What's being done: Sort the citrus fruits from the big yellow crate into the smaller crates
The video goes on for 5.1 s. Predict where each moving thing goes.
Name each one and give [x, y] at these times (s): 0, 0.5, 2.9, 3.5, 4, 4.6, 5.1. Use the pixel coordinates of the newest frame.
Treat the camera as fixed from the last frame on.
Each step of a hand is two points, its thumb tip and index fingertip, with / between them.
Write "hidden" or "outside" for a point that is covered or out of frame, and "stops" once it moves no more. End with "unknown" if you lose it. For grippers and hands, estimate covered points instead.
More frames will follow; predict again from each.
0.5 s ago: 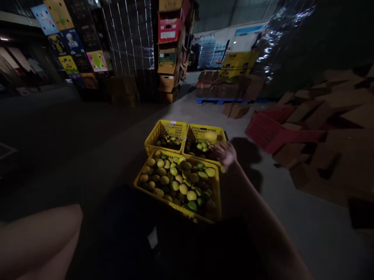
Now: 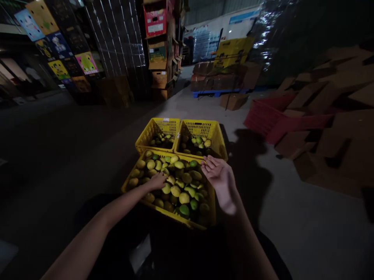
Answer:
round yellow citrus fruit: hidden hidden [205, 170] [202, 170] [190, 170] [183, 164] [186, 155]
left hand: [172, 180]/[168, 179] [177, 180]/[176, 179] [171, 187]/[173, 177] [167, 177]/[166, 172] [155, 147]/[165, 157] [155, 148]/[160, 147] [155, 145]/[159, 147]
right hand: [211, 159]/[210, 154] [217, 156]/[219, 154] [207, 160]/[205, 161] [203, 160]/[204, 161] [190, 159]/[190, 162] [187, 154]/[186, 156] [191, 147]/[184, 153]

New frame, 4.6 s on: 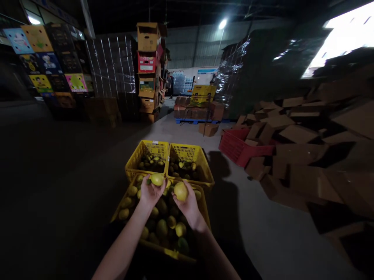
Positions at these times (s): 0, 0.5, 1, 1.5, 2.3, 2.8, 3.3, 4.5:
round yellow citrus fruit: [181, 191] [183, 181] [171, 188] [171, 184] [173, 181] [174, 179] [167, 180] [170, 186]
left hand: [152, 174]/[157, 173] [154, 171]/[157, 173] [153, 174]/[158, 181] [152, 177]/[160, 178] [163, 179]/[161, 178] [158, 181]/[157, 175] [151, 179]/[152, 178] [153, 174]/[161, 182]
right hand: [184, 180]/[182, 182] [188, 173]/[181, 179] [179, 178]/[168, 181] [174, 180]/[168, 182] [170, 183]/[174, 175] [174, 183]/[175, 174] [173, 182]/[174, 176] [174, 178]/[168, 180]

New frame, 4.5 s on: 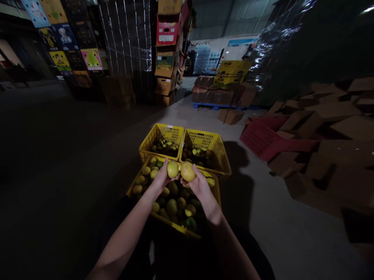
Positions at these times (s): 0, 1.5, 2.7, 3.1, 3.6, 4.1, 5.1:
round yellow citrus fruit: [188, 172] [216, 183] hidden hidden hidden hidden hidden
small yellow-green citrus fruit: [172, 169] [171, 188] hidden hidden hidden hidden hidden
large oval yellow citrus fruit: hidden hidden hidden hidden hidden [186, 173] [239, 186]
left hand: [169, 158]/[177, 166] [163, 168]/[163, 169] [147, 169]/[150, 167] [151, 163]/[154, 162] [145, 156]/[149, 158] [155, 160]/[159, 162] unknown
right hand: [192, 164]/[185, 165] [220, 177]/[217, 174] [215, 177]/[213, 177] [183, 194]/[186, 192] [170, 184]/[172, 183] [188, 163]/[184, 166] [251, 175]/[242, 177]

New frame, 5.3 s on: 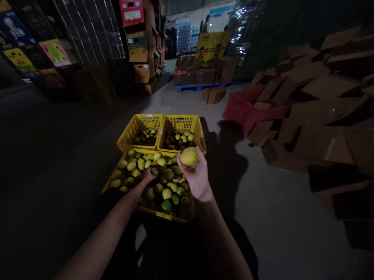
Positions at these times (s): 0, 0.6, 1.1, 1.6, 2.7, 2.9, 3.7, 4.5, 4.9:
large oval yellow citrus fruit: [189, 157] [155, 152] [158, 153] [157, 153] [160, 154] [154, 161] [163, 154] [159, 157] [153, 151]
yellow citrus fruit with green tinge: hidden [139, 147] [141, 148] [140, 146] [135, 152] [130, 160] [134, 154] [132, 152] [131, 148]
right hand: [196, 147]/[194, 149] [146, 159]/[156, 145] [150, 157]/[160, 143] [151, 156]/[164, 146] [165, 144]/[156, 146] [160, 149]/[151, 150] [166, 148]/[164, 148] [161, 150]/[161, 151] [146, 157]/[159, 144]

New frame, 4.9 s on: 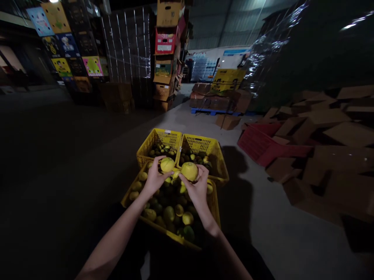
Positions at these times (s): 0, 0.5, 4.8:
left hand: [172, 173]/[165, 158] [169, 170]/[165, 159] [155, 186]/[154, 184]
right hand: [182, 177]/[196, 166] [183, 176]/[192, 162] [224, 181]/[225, 175]

